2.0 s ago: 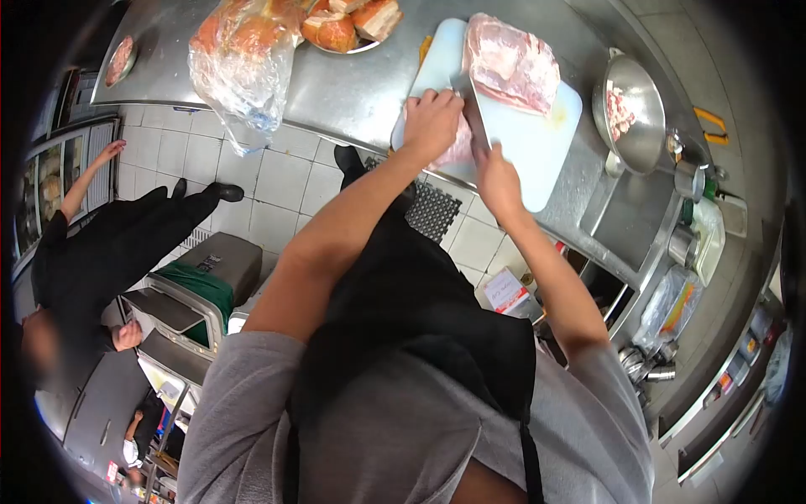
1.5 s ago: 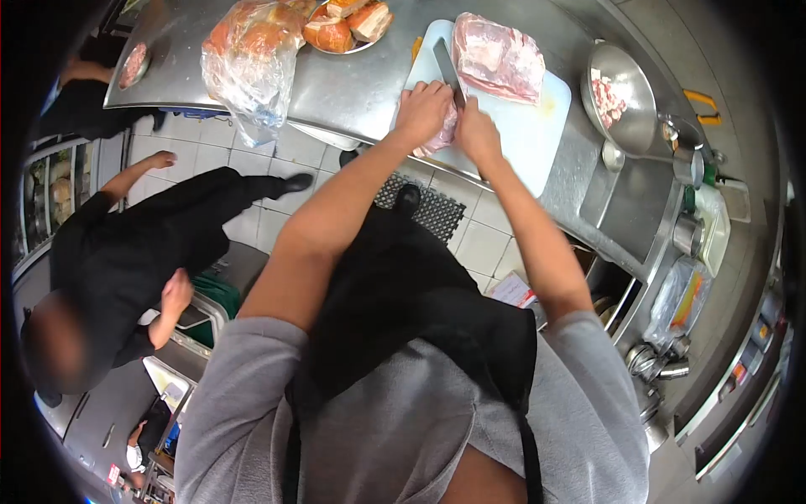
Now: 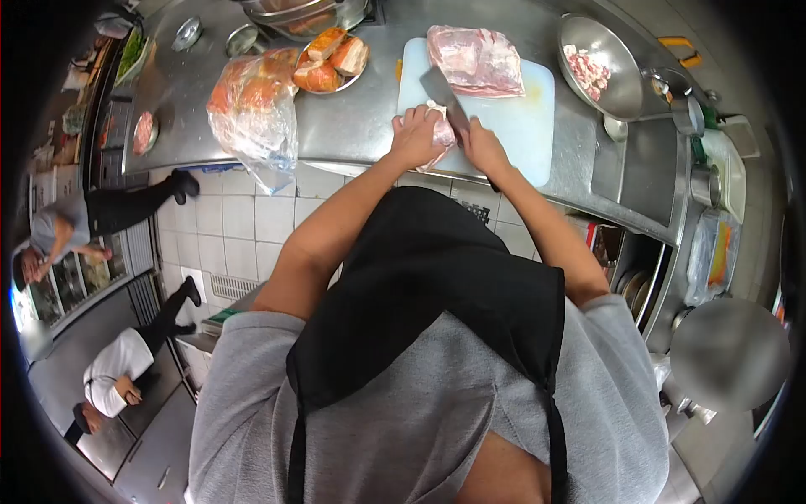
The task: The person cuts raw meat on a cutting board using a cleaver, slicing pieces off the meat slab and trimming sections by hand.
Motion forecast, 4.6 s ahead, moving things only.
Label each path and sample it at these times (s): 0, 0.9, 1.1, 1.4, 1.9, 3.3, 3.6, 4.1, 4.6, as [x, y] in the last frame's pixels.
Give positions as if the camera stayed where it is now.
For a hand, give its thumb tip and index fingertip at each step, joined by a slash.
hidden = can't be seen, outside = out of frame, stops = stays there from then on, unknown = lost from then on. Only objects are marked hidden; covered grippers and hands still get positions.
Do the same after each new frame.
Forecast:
steel cleaver: [446, 101] [470, 135] [471, 150] [453, 136] [478, 162] [443, 121] [427, 87] [430, 93] [434, 100]
small raw pork belly chunk: [435, 135] [431, 134] [431, 136] [432, 137] [430, 139] [430, 145] stops
left hand: [441, 150]/[439, 118] [426, 148]/[421, 113] [425, 148]/[420, 112] [426, 150]/[418, 114] [427, 153]/[415, 120] [427, 120]/[427, 112] [427, 127]/[430, 116] [423, 117]/[425, 106] [429, 127]/[431, 117]
right hand: [465, 130]/[472, 124] [463, 174]/[472, 178] [481, 184]/[490, 185] [461, 170]/[470, 168] [493, 191]/[499, 185] [453, 144]/[468, 140] [439, 122]/[451, 118] [445, 124]/[455, 121] [450, 130]/[459, 126]

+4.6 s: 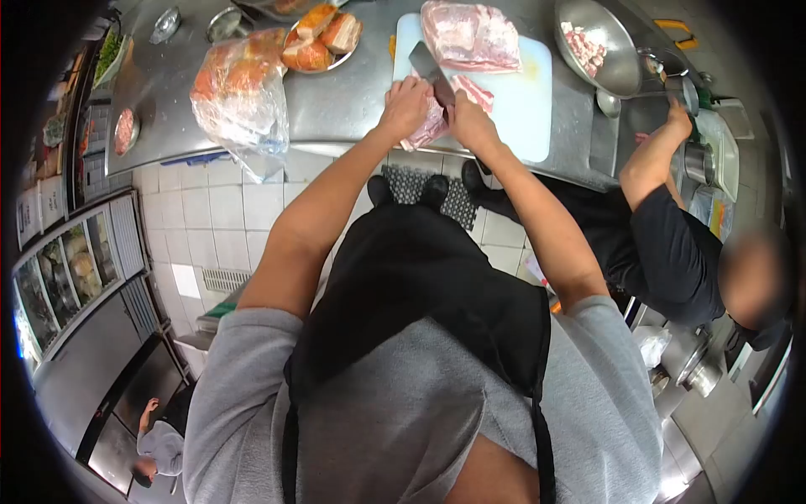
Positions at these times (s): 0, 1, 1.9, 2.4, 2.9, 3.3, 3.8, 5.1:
steel cleaver: [433, 76] [426, 78] [455, 94] [453, 101] [453, 106] [447, 119] [457, 132] [445, 106]
left hand: [427, 103]/[429, 93] [425, 124]/[423, 100] [411, 127]/[406, 107] [409, 128]/[402, 109] [408, 128]/[401, 109] [410, 128]/[402, 109] [414, 121]/[404, 104] [421, 117]/[420, 98]
right hand: [450, 106]/[459, 102] [443, 116]/[450, 112] [468, 128]/[477, 122] [463, 124]/[468, 119] [467, 132]/[474, 132] [454, 153]/[465, 151] [470, 162]/[480, 153] [456, 127]/[467, 117]

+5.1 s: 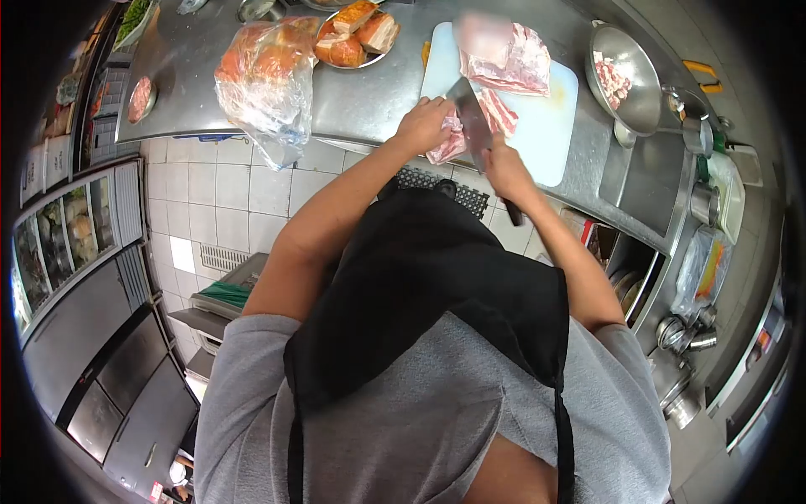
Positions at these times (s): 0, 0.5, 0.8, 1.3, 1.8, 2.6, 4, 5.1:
steel cleaver: [472, 123] [472, 128] [456, 107] [474, 148] [494, 155] [482, 152] [523, 139] [490, 157]
small raw pork belly chunk: [447, 135] [449, 138] [444, 136] [445, 138] [440, 127] [436, 131] [366, 97] [368, 93]
raw pork belly strip: hidden hidden hidden hidden hidden hidden [464, 125] [420, 116]
left hand: [447, 130]/[449, 111] [445, 128]/[448, 108] [443, 125]/[444, 107] [443, 125]/[446, 109] [432, 123]/[428, 103] [427, 133]/[430, 115] [415, 94]/[421, 76] [416, 104]/[413, 105]
right hand: [480, 146]/[492, 137] [487, 160]/[494, 158] [477, 145]/[482, 140] [484, 177]/[491, 172] [508, 188]/[514, 186] [492, 196]/[501, 193] [526, 179]/[529, 177] [501, 192]/[510, 184]

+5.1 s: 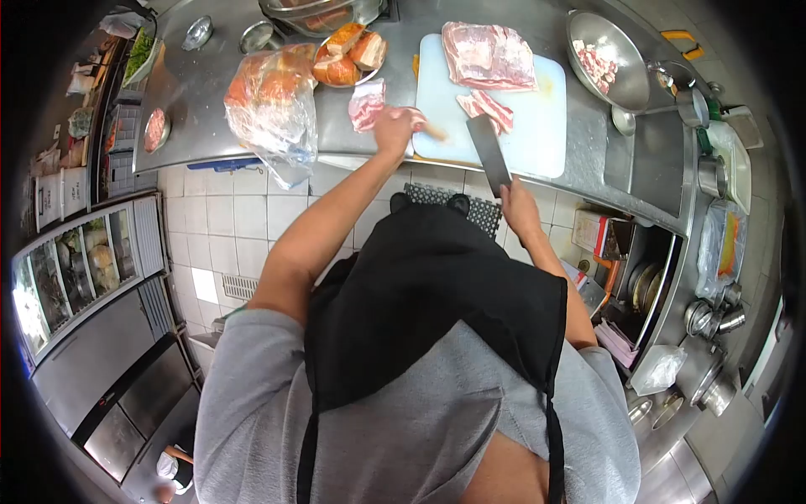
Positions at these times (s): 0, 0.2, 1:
steel cleaver: [489, 154] [513, 148] [493, 113]
raw pork belly strip: [416, 122] [402, 97] [450, 124]
left hand: [411, 112]/[409, 114] [407, 90]/[407, 91] [451, 128]/[449, 121]
right hand: [504, 186]/[511, 178] [526, 177]/[534, 168] [500, 158]/[507, 156]

